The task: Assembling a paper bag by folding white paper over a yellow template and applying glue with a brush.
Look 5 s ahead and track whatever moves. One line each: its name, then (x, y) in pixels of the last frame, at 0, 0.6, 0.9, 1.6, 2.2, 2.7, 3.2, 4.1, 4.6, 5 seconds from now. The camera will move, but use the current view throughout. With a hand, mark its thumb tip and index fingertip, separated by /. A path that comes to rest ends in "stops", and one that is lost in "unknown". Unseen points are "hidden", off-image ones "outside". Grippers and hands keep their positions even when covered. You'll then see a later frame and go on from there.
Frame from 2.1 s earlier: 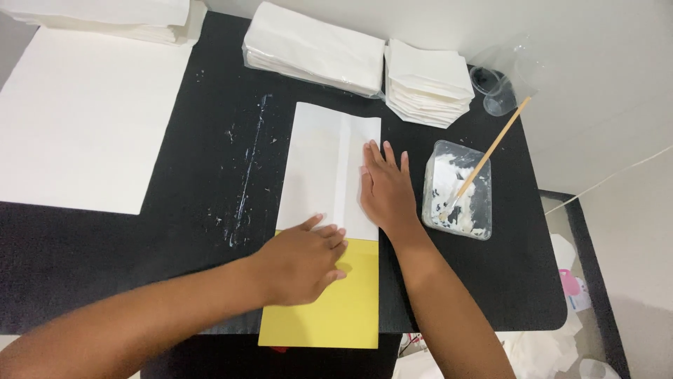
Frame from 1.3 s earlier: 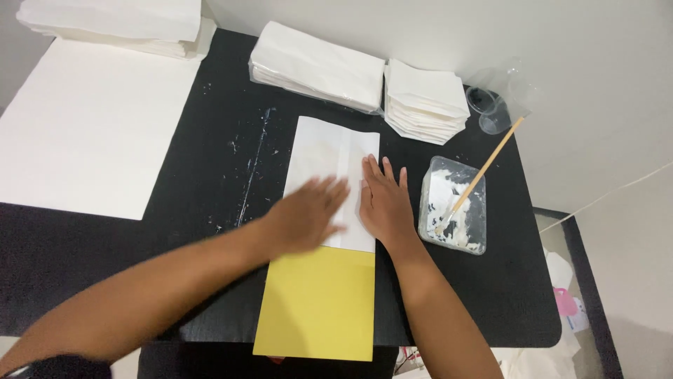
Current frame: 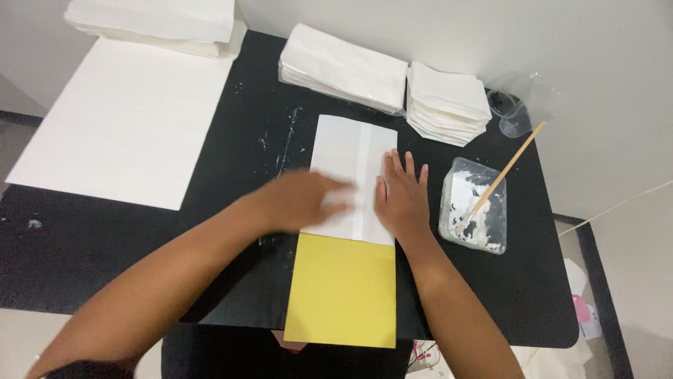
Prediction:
left hand: (349, 202)/(356, 185) (330, 145)/(328, 130) (329, 147)/(325, 134) (330, 144)/(325, 131) (339, 144)/(346, 132) (345, 176)/(353, 166) (346, 164)/(361, 164) (352, 167)/(353, 165) (365, 194)/(365, 152) (362, 201)/(357, 170)
right hand: (381, 178)/(387, 155) (372, 150)/(380, 141) (374, 151)/(385, 148) (375, 151)/(385, 146) (376, 155)/(381, 144) (380, 174)/(372, 154) (385, 173)/(376, 153) (387, 173)/(377, 154) (386, 173)/(378, 154) (375, 162)/(373, 143)

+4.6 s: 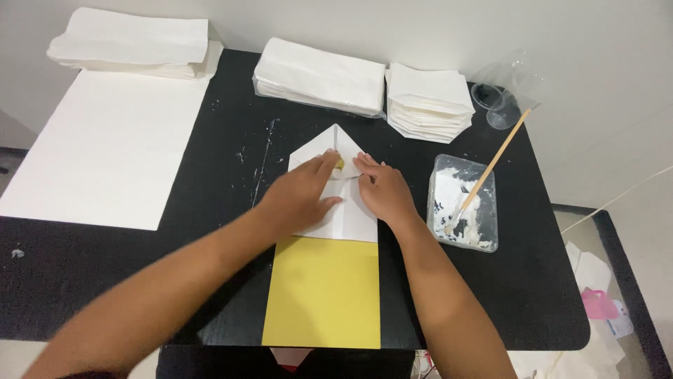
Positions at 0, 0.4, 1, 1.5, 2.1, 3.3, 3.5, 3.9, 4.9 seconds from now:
left hand: (341, 200)/(338, 158) (339, 208)/(335, 176) (345, 185)/(344, 179) (333, 198)/(341, 174) (330, 207)/(335, 187) (344, 199)/(354, 146) (343, 200)/(353, 142) (345, 200)/(346, 133) (345, 200)/(342, 133)
right hand: (365, 178)/(356, 158) (351, 167)/(349, 147) (357, 156)/(355, 145) (351, 162)/(354, 146) (331, 170)/(352, 148) (343, 165)/(368, 146) (352, 166)/(379, 141) (360, 162)/(392, 139) (335, 176)/(367, 148)

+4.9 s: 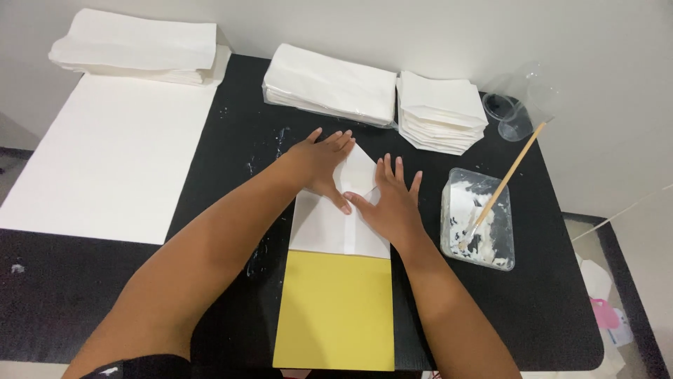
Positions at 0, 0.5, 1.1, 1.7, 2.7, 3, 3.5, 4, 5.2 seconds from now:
white paper bag: (343, 202) (343, 202) (342, 203) (343, 203) (341, 201) (343, 201) (341, 204) (341, 199) (343, 227)
yellow template: (336, 310) (336, 310) (336, 310) (336, 310) (336, 310) (336, 310) (336, 310) (335, 304) (333, 329)
left hand: (357, 215)/(353, 144) (345, 224)/(353, 191) (362, 184)/(362, 144) (369, 193)/(369, 149) (347, 184)/(344, 174) (347, 203)/(356, 182) (325, 194)/(337, 171) (327, 193)/(335, 183) (340, 206)/(343, 201)
right hand: (346, 190)/(379, 160) (357, 185)/(377, 162) (344, 200)/(377, 163) (383, 175)/(392, 150) (373, 195)/(364, 167) (375, 198)/(364, 167) (373, 197)/(363, 166) (349, 206)/(342, 202) (350, 196)/(347, 191)

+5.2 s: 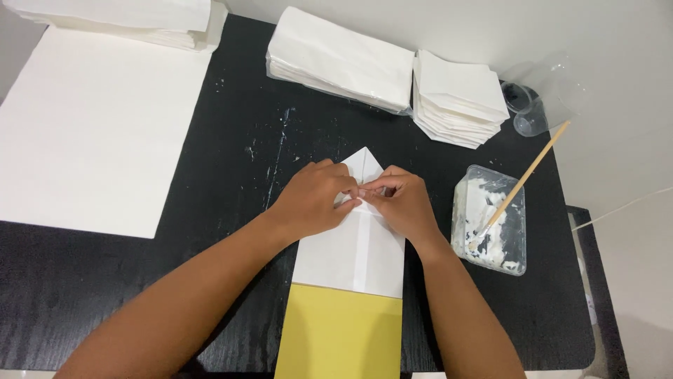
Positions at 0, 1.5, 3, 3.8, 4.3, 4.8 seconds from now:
white paper bag: (353, 226) (350, 229) (358, 206) (347, 251) (348, 255) (351, 257)
yellow template: (343, 337) (337, 341) (347, 336) (378, 361) stops
left hand: (352, 204)/(354, 199) (344, 210)/(328, 168) (340, 185)/(343, 148) (361, 193)/(356, 184) (361, 188)/(355, 186) (360, 186)/(356, 190)
right hand: (362, 193)/(359, 187) (371, 194)/(393, 191) (384, 182)/(407, 141) (342, 222)/(359, 172) (343, 218)/(363, 170) (345, 216)/(365, 167)

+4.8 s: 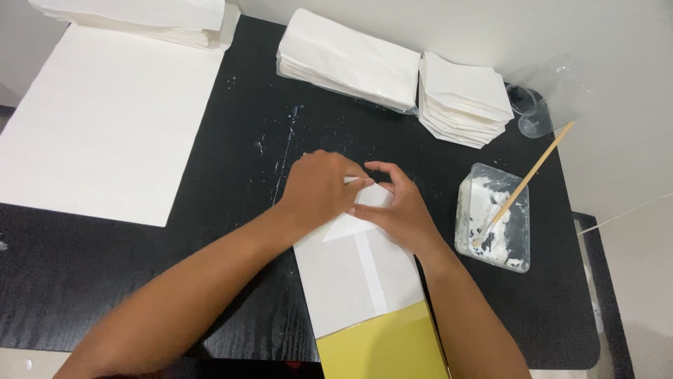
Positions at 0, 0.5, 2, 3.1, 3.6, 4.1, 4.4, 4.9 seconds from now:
white paper bag: (355, 248) (372, 229) (364, 245) (376, 233) (372, 226) stops
yellow template: (381, 351) (386, 343) (381, 349) (381, 342) (377, 339) stops
left hand: (365, 179)/(361, 184) (349, 167)/(351, 159) (371, 178)/(374, 177) (387, 194)/(390, 184) (374, 179)/(369, 159) (374, 186)/(373, 152) (374, 184)/(374, 155) (361, 157)/(365, 162)
right hand: (351, 208)/(371, 162) (370, 196)/(391, 150) (361, 205)/(381, 154) (378, 190)/(401, 146) (379, 188)/(404, 142) (406, 165)/(407, 150) (391, 171)/(401, 144) (376, 180)/(400, 144)

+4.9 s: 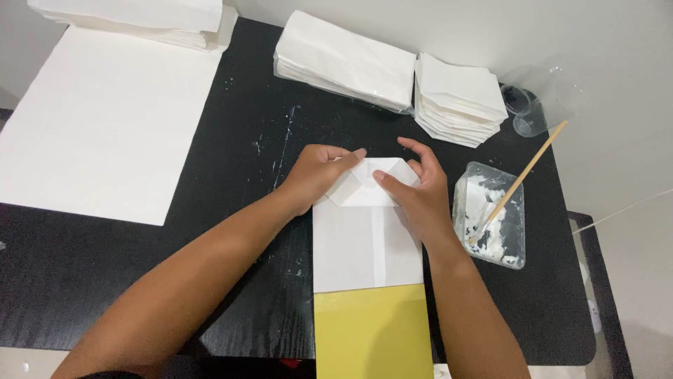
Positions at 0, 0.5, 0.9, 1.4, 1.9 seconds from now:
left hand: (359, 155)/(362, 161) (371, 182)/(367, 170) (353, 153)/(361, 161) (368, 173)/(362, 166) (365, 174)/(358, 166)
right hand: (373, 177)/(397, 142) (405, 158)/(399, 144) (376, 169)/(397, 140) (384, 167)/(401, 144) (374, 173)/(397, 142)

